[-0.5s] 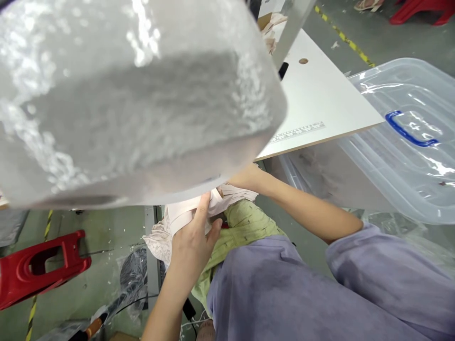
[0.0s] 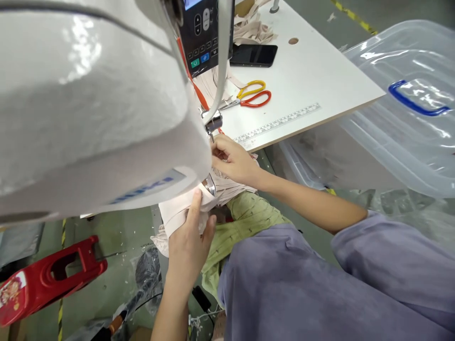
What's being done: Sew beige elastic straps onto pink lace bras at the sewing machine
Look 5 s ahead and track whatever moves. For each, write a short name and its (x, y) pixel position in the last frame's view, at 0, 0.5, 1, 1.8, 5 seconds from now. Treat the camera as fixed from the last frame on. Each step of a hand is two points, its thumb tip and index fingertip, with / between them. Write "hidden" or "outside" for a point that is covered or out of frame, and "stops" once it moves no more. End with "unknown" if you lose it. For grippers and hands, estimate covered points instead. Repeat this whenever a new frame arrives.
pink lace bra: (206, 196) (210, 197) (214, 191) (247, 210) (190, 244)
left hand: (208, 218)/(196, 192) (212, 216)/(201, 190) (218, 213)/(200, 185) (250, 253)/(250, 231) (196, 264)/(199, 280)
right hand: (206, 159)/(206, 159) (219, 169)/(219, 169) (224, 179)/(221, 172) (259, 218)/(272, 223) (211, 277)/(206, 259)

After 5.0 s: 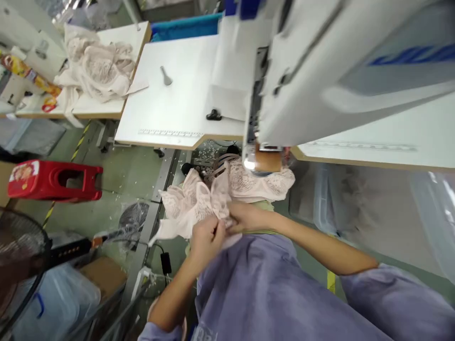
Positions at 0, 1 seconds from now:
pink lace bra: (212, 204) (296, 193)
left hand: (213, 221)/(209, 234) (296, 183)/(283, 197)
right hand: (224, 237)/(219, 222) (314, 67)/(312, 67)

